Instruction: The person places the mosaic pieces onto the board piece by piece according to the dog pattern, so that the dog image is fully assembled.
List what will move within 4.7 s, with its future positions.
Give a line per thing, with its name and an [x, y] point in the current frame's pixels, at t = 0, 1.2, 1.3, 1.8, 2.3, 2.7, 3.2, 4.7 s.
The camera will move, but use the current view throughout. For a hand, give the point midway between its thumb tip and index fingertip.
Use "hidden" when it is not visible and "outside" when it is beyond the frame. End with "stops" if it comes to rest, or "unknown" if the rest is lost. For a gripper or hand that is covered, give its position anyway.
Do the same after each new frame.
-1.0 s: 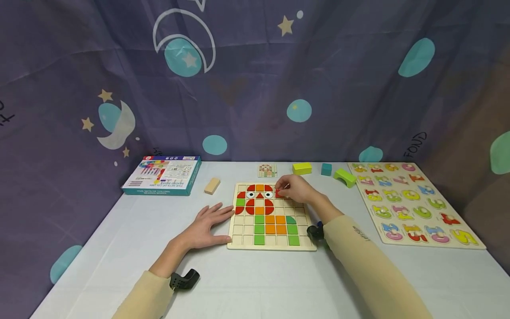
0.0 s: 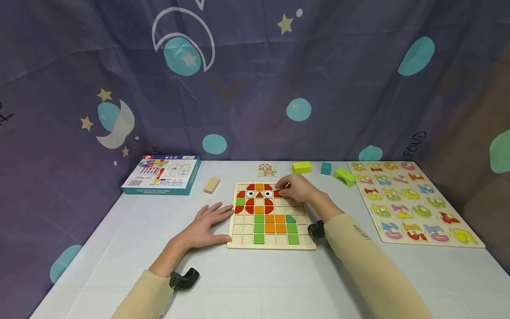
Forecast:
green square mosaic piece: [333, 245] [333, 245] [333, 245] [333, 245] [330, 238] [311, 214] [286, 202] [278, 201]
right hand: [285, 191] [332, 219] [332, 225] [336, 247] [335, 237] [317, 212] [289, 199] [304, 195]

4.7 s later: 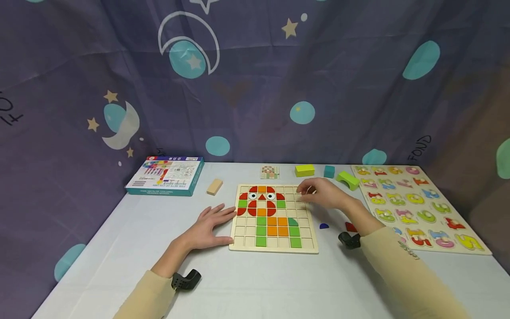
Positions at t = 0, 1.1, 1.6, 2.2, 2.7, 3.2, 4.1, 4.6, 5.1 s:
red quarter-circle mosaic piece: [351, 227] [350, 226] [348, 225] [323, 216] [312, 212] [309, 213] [286, 211] [282, 211] [282, 211]
right hand: [307, 198] [352, 229] [350, 227] [327, 215] [315, 212] [313, 213] [294, 209] [288, 211] [287, 214]

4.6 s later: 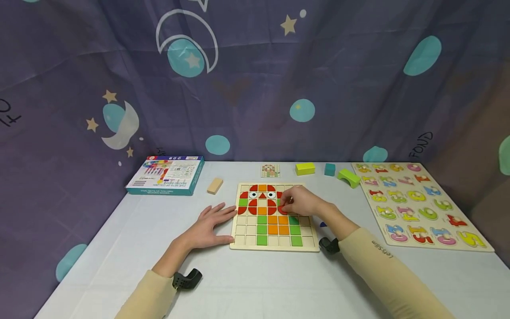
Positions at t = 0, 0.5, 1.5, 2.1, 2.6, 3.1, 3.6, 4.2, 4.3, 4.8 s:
blue semicircle mosaic piece: [324, 224] [324, 224] [324, 224] [324, 224] [322, 222] [318, 217] [309, 219] [303, 221] [303, 221] hidden
right hand: [289, 210] [288, 213] [321, 214] [330, 227] [327, 224] [326, 220] [315, 218] [308, 222] [309, 222] unknown

